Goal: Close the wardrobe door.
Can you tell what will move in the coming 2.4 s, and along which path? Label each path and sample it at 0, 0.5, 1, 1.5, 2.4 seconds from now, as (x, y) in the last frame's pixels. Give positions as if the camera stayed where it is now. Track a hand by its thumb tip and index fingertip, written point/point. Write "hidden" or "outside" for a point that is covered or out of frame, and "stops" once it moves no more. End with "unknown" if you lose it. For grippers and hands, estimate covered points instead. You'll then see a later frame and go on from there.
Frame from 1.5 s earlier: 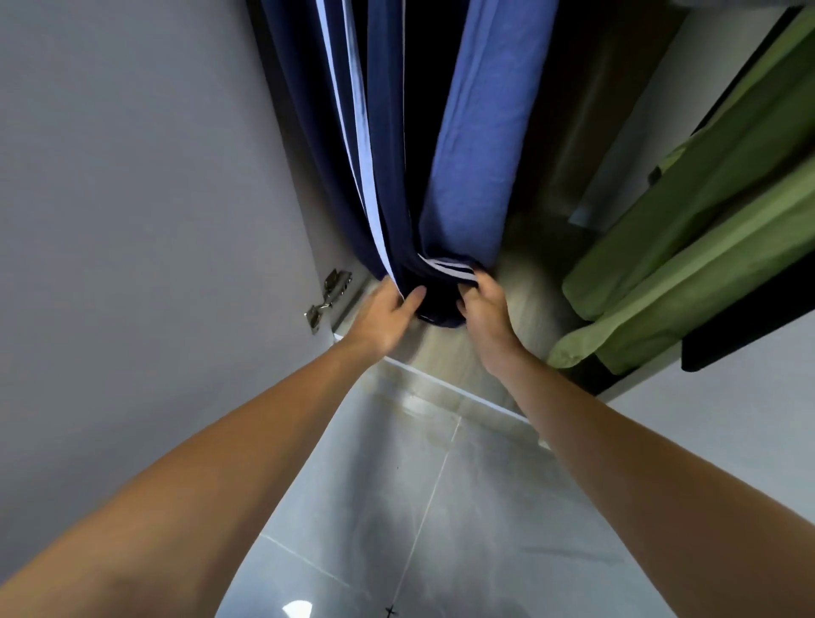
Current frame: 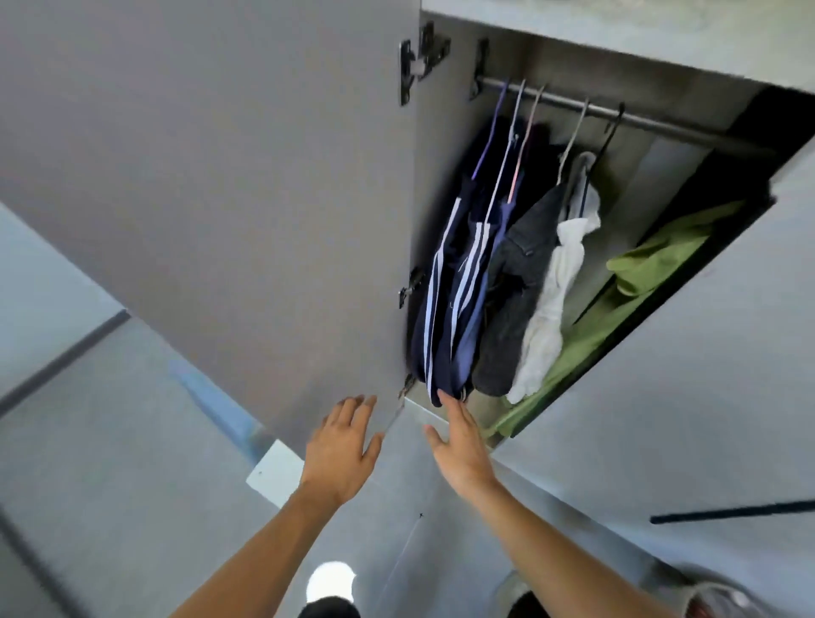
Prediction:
light grey wardrobe door: (255, 191) (255, 191) (285, 60) (333, 38) outside
left hand: (378, 428)/(370, 398) (199, 490)/(212, 416) unknown
right hand: (428, 426)/(442, 388) (294, 420)/(326, 341) (76, 348)/(191, 217) (123, 338)/(234, 218) (810, 297)/outside

